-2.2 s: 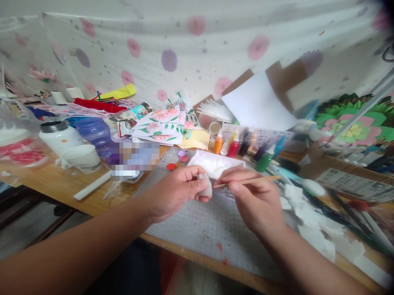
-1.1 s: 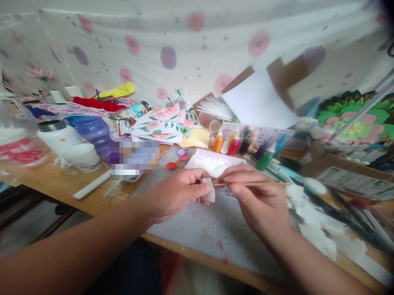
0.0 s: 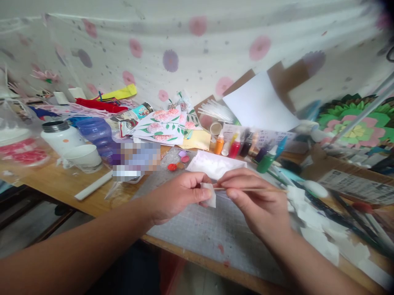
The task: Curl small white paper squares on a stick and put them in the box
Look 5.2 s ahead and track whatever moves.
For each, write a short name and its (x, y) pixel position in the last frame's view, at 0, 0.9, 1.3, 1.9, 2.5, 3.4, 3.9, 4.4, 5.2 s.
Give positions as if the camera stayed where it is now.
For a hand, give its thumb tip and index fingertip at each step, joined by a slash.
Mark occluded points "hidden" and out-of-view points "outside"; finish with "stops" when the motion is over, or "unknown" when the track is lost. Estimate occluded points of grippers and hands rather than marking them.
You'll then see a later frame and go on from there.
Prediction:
thin wooden stick: (250, 189) (251, 187) (250, 188) (250, 187) (248, 184) (257, 167) (256, 182) (253, 188) (255, 190)
small white paper square: (209, 196) (212, 195) (213, 197) (211, 197) (213, 188) (201, 183) (206, 180) (204, 184) (207, 185)
left hand: (215, 193)/(211, 198) (219, 190)/(213, 193) (219, 192)/(212, 197) (217, 190)/(208, 197) (209, 178)/(207, 196) (203, 182)/(198, 192) (214, 183)/(211, 167) (212, 179)/(210, 189) (215, 180)/(210, 192)
right hand: (225, 190)/(221, 189) (224, 188)/(220, 191) (226, 190)/(222, 192) (225, 190)/(222, 193) (224, 185)/(220, 186) (232, 169)/(230, 174) (233, 183)/(233, 183) (229, 190)/(229, 182) (228, 189)/(227, 184)

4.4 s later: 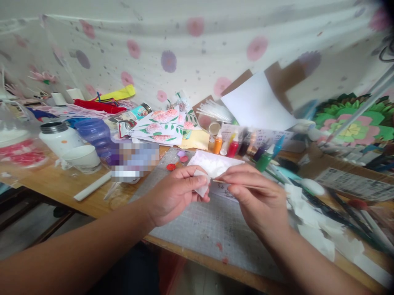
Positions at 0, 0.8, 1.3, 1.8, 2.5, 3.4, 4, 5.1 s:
thin wooden stick: (249, 185) (250, 188) (248, 186) (248, 181) (256, 164) (382, 271) (336, 226) (238, 176)
small white paper square: (201, 183) (205, 184) (207, 186) (212, 179) hidden hidden hidden hidden
small white paper square: hidden hidden hidden hidden hidden (316, 237) (281, 210) (204, 184)
left hand: (210, 177)/(207, 187) (212, 179)/(208, 190) (215, 184)/(209, 193) (205, 164)/(201, 183) (197, 170)/(199, 168) (205, 180)/(206, 178) (245, 225)/(242, 223) (209, 174)/(201, 185)
right hand: (226, 188)/(226, 181) (226, 187)/(224, 182) (222, 186)/(218, 185) (224, 180)/(221, 180) (237, 157)/(235, 163) (329, 249)/(323, 250) (300, 210)/(292, 218) (223, 179)/(220, 183)

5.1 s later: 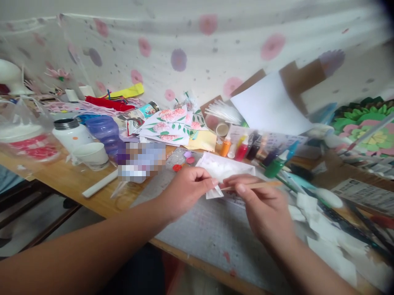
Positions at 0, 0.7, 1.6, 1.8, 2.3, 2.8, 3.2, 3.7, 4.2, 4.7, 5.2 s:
thin wooden stick: (252, 186) (251, 190) (253, 212) (250, 224) (262, 199) (269, 195) (270, 198) stops
small white paper square: (214, 191) (215, 195) (209, 189) (212, 191) (215, 192) (215, 196) (216, 196) (217, 197) (216, 196) (217, 197) (221, 196)
left hand: (219, 181)/(210, 191) (219, 191)/(214, 195) (207, 187)/(201, 189) (213, 187)/(207, 189) (223, 191)/(218, 189) (223, 194)/(216, 201) (227, 194)/(222, 196) (227, 195)/(225, 197) (226, 194)/(224, 196) (227, 194)/(225, 197) (227, 194)/(223, 192)
right hand: (235, 188)/(232, 192) (233, 190)/(227, 195) (234, 207)/(225, 207) (226, 215)/(217, 210) (236, 196)/(230, 197) (249, 196)/(248, 199) (246, 199)/(246, 198) (241, 197)/(239, 198) (243, 199)/(242, 200) (242, 198)/(236, 198) (240, 197)/(235, 199)

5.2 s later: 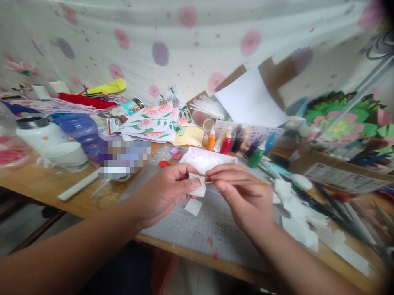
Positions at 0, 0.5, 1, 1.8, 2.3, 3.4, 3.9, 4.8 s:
thin wooden stick: (238, 183) (232, 180) (235, 173) (237, 172) (232, 171) (241, 172) (239, 177) (239, 176)
small white paper square: (198, 185) (201, 183) (202, 181) (208, 173) (206, 173) (203, 178) (199, 178) (198, 180)
left hand: (202, 182)/(200, 182) (204, 183)/(196, 188) (202, 178)/(199, 187) (211, 179)/(205, 183) (211, 182)/(205, 183) (206, 181)/(202, 174) (202, 180)/(199, 181) (203, 181)/(197, 184)
right hand: (212, 183)/(206, 185) (211, 180)/(205, 183) (216, 175)/(213, 178) (219, 170)/(215, 173) (214, 171)/(210, 175) (222, 174)/(222, 176) (220, 179)/(221, 180) (219, 178)/(220, 179)

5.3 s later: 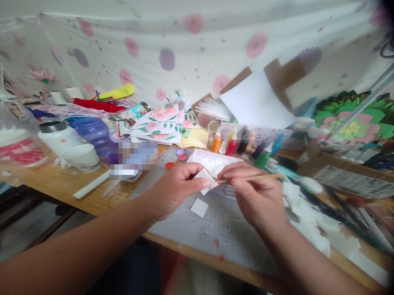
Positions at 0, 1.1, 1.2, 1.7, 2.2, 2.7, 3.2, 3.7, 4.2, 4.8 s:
thin wooden stick: (249, 179) (248, 178) (248, 178) (246, 179) (248, 175) (253, 179) (244, 180) (244, 178) (242, 183) (241, 184)
small white paper square: (207, 181) (210, 184) (211, 184) (211, 185) (210, 185) (210, 179) (213, 179) (213, 182) (212, 185) (212, 187)
left hand: (213, 182)/(207, 188) (212, 178)/(204, 179) (213, 178)/(207, 185) (212, 181)/(209, 188) (213, 180)/(206, 186) (210, 172)/(205, 182) (211, 179)/(210, 186) (212, 177)/(208, 185) (211, 180)/(205, 190) (214, 180)/(207, 189)
right hand: (231, 182)/(229, 182) (227, 181)/(224, 183) (227, 180)/(226, 182) (225, 180)/(220, 184) (231, 178)/(228, 183) (229, 179)/(227, 179) (221, 181)/(217, 184) (223, 180)/(219, 183) (220, 182)/(214, 184) (219, 184)/(214, 189)

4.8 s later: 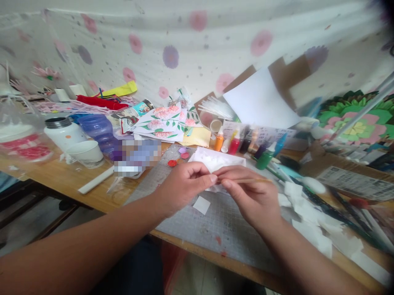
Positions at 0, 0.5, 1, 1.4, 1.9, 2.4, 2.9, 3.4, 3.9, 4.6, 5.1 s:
thin wooden stick: (245, 181) (239, 166) (247, 163) (249, 165) (256, 170) (253, 178) (253, 182) (248, 174) (258, 165) (244, 168) (243, 167)
small white paper square: (215, 184) (213, 177) (217, 168) (218, 169) (215, 168) (212, 172) (211, 174) (215, 171) (214, 172) (211, 172) (213, 175)
left hand: (217, 177)/(210, 186) (211, 176)/(206, 185) (199, 162)/(201, 161) (219, 174)/(215, 179) (217, 169)/(216, 173) (213, 171)/(215, 170) (213, 173)/(210, 176) (219, 170)/(220, 174) (212, 181)/(210, 181) (214, 182)/(213, 179) (214, 182)/(211, 182)
right hand: (222, 182)/(218, 186) (222, 173)/(223, 181) (229, 162)/(229, 170) (234, 166)/(235, 172) (235, 173)/(237, 178) (226, 180)/(223, 182) (227, 184)/(225, 184) (226, 175)/(222, 177) (240, 155)/(238, 159) (229, 169)/(228, 173) (227, 168)/(225, 171)

